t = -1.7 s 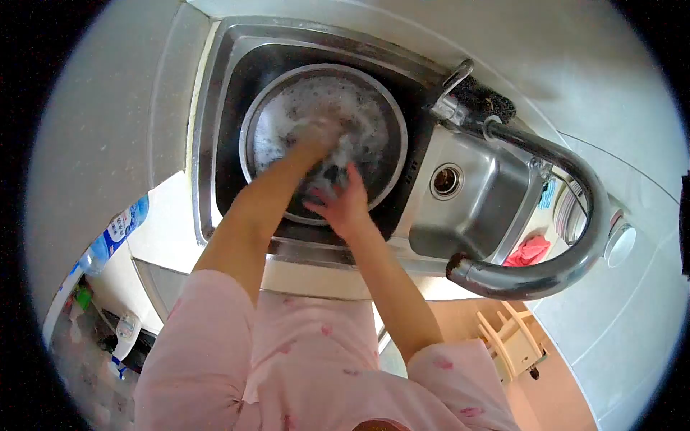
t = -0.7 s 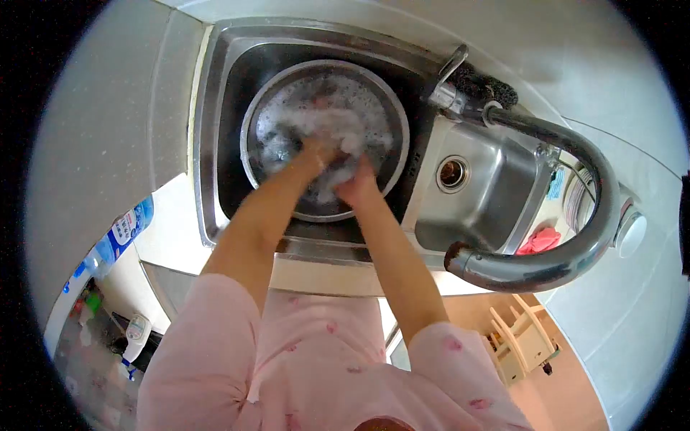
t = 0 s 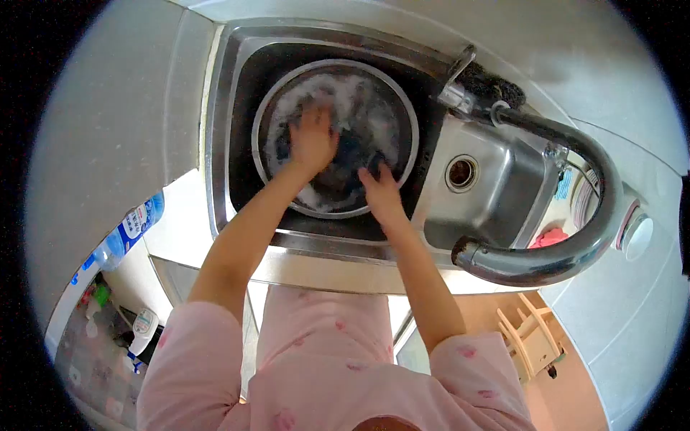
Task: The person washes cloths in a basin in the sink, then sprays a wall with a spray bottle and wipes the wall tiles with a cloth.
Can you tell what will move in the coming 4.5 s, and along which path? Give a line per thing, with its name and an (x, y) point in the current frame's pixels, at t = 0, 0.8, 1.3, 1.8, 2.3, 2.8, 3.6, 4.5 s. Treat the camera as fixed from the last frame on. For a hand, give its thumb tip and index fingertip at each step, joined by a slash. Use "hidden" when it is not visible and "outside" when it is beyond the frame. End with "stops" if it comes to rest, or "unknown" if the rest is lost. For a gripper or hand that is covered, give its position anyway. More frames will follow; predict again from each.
blue and grey checked cloth: (345, 156) (362, 151) (348, 162) (364, 154) (355, 157) (355, 146) (388, 172) (372, 146)
left hand: (332, 132)/(328, 110) (336, 122)/(332, 111) (350, 126)/(342, 112) (339, 133)/(333, 129) (363, 138)/(358, 123) (319, 142)/(308, 126) (416, 191)/(394, 162) (385, 156)/(367, 138)
right hand: (361, 169)/(380, 160) (398, 125)/(375, 126) (370, 154)/(349, 160) (393, 138)/(372, 135) (366, 148)/(347, 144) (388, 149)/(384, 146) (385, 139)/(357, 137) (371, 142)/(351, 134)

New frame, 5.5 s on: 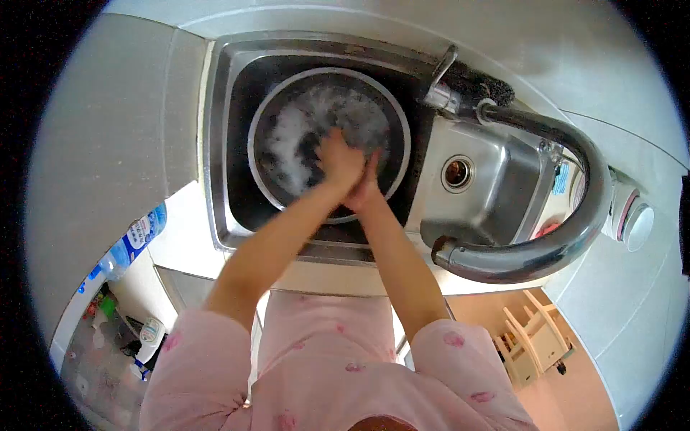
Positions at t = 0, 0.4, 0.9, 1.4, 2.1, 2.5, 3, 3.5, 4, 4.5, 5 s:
blue and grey checked cloth: (350, 145) (362, 158) (345, 156) (333, 147) (348, 175) (339, 176) (328, 159) (335, 165) (477, 254) (574, 341) (585, 393)
left hand: (363, 150)/(343, 131) (350, 149)/(337, 138) (334, 155)/(339, 133) (353, 162)/(325, 139) (334, 178)/(373, 153) (338, 165)/(356, 173) (349, 182)/(345, 179) (347, 191)/(340, 181) (466, 257)/(468, 239) (590, 341)/(587, 327) (577, 401)/(586, 388)
right hand: (371, 145)/(334, 146) (378, 140)/(361, 140) (355, 163)/(358, 167) (358, 148)/(347, 141) (372, 144)/(343, 119) (330, 138)/(328, 137) (320, 155)/(324, 152) (334, 158)/(338, 155) (500, 250)/(496, 224) (567, 353)/(587, 317) (607, 396)/(610, 375)

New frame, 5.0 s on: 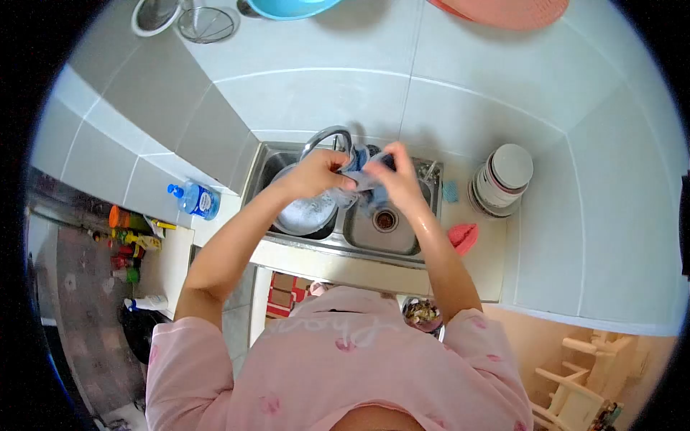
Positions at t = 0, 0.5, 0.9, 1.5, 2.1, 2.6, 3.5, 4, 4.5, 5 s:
blue and grey checked cloth: (364, 178) (355, 187) (357, 188) (356, 213) (333, 229) (372, 207) (472, 273) (333, 242) (222, 282) (176, 316)
pink cloth: (463, 237) (463, 237) (463, 237) (463, 237) (463, 237) (463, 237) (462, 242) (314, 249) (229, 285) (189, 324)
white spray bottle with blue trigger: (149, 303) (149, 303) (149, 303) (149, 303) (149, 303) (149, 303) (149, 303) (149, 303) (146, 300) (169, 322)
left hand: (356, 181)/(355, 171) (307, 191)/(300, 184) (292, 147)/(308, 151) (300, 210)/(298, 203) (285, 240)/(284, 228) (352, 207)/(359, 214) (458, 247)/(466, 230) (293, 259)/(286, 242) (128, 302)/(117, 308) (144, 350)/(138, 345)
right hand: (372, 160)/(378, 161) (398, 182)/(402, 179) (444, 156)/(417, 162) (414, 209)/(408, 203) (379, 223)/(383, 206) (356, 220)/(359, 219) (486, 276)/(478, 267) (327, 233)/(312, 227) (219, 272)/(217, 270) (174, 318)/(181, 317)

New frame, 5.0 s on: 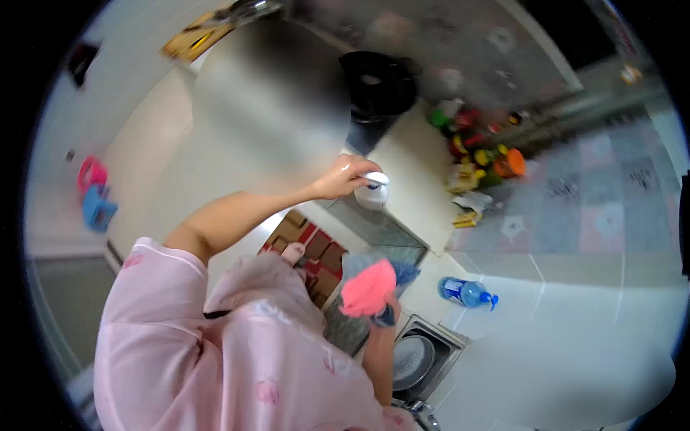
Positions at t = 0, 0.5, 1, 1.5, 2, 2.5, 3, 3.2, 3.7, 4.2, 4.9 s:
blue and grey checked cloth: (386, 282) (173, 192) (89, 116) (96, 55) (142, 4) outside outside outside outside outside outside
pink cloth: (368, 288) (199, 218) (99, 142) (84, 91) (118, 33) outside outside outside outside stops
white spray bottle with blue trigger: (372, 191) (160, 196) (96, 112) (98, 56) (154, 2) outside outside outside outside outside outside
left hand: (369, 182)/(380, 169) (147, 173)/(147, 149) (75, 136)/(73, 132) (75, 85)/(76, 82) (115, 23)/(116, 22) outside outside outside outside outside outside
right hand: (389, 296)/(380, 275) (174, 202)/(171, 188) (82, 126)/(87, 125) (96, 51)/(96, 57) (143, 0)/(145, 4) outside outside outside outside outside outside

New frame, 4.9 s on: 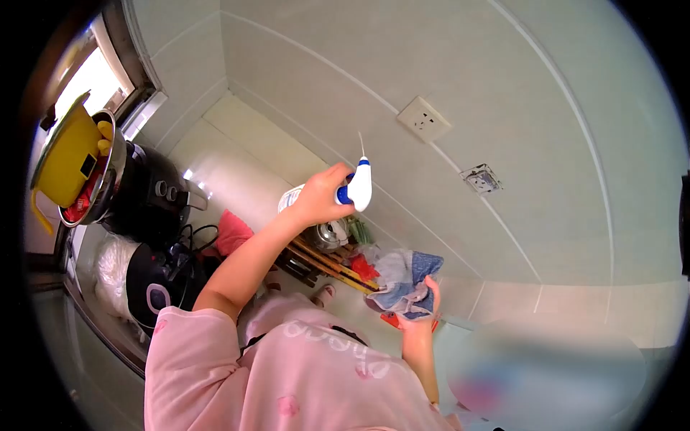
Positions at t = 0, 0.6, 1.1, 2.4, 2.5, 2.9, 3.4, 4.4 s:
blue and grey checked cloth: (404, 283) (414, 279) (414, 280) (426, 296) (433, 299) (440, 308) (444, 302) (429, 306)
white spray bottle with blue trigger: (323, 194) (332, 144) (311, 105) (423, 216) (424, 231) (417, 254) (491, 259) (370, 261)
left hand: (351, 204)/(353, 173) (361, 157)/(374, 127) (335, 111)/(325, 99) (438, 241)/(467, 219) (433, 255)/(455, 239) (423, 268)/(444, 248) (492, 275)/(513, 252) (396, 274)/(400, 253)
right hand: (428, 278)/(412, 261) (440, 276)/(424, 257) (440, 277)/(423, 257) (450, 296)/(438, 278) (453, 300)/(442, 282) (457, 304)/(447, 288) (457, 293)/(450, 284) (433, 326)/(426, 323)

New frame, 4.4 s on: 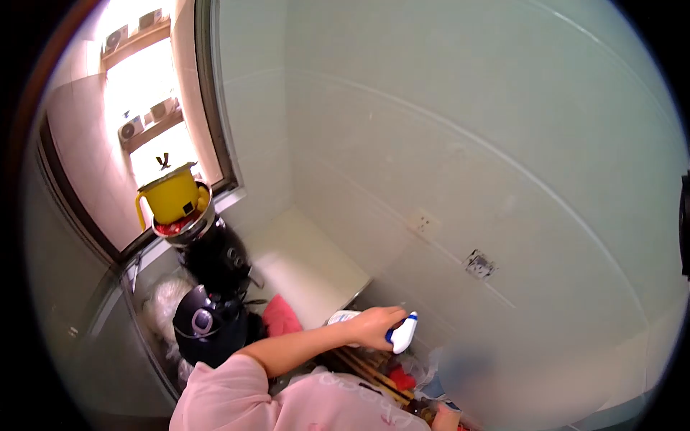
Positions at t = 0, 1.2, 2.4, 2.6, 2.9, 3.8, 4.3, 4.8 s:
blue and grey checked cloth: (433, 386) (425, 364) (439, 360) (440, 363) (435, 358) (418, 348) (417, 348) (415, 335)
white spray bottle with blue trigger: (372, 328) (284, 212) (293, 266) (299, 283) (284, 344) (195, 414) (278, 271) (273, 278)
left hand: (395, 343)/(399, 324) (305, 199)/(296, 189) (314, 242)/(304, 235) (320, 270)/(307, 254) (297, 343)/(281, 333) (186, 400)/(165, 397) (282, 262)/(261, 252) (283, 280)/(262, 277)
right hand: (436, 404)/(430, 402) (460, 362)/(443, 344) (470, 352)/(454, 336) (473, 355)/(456, 340) (465, 348)/(446, 336) (442, 331)/(417, 325) (448, 337)/(425, 326) (438, 327)/(418, 320)

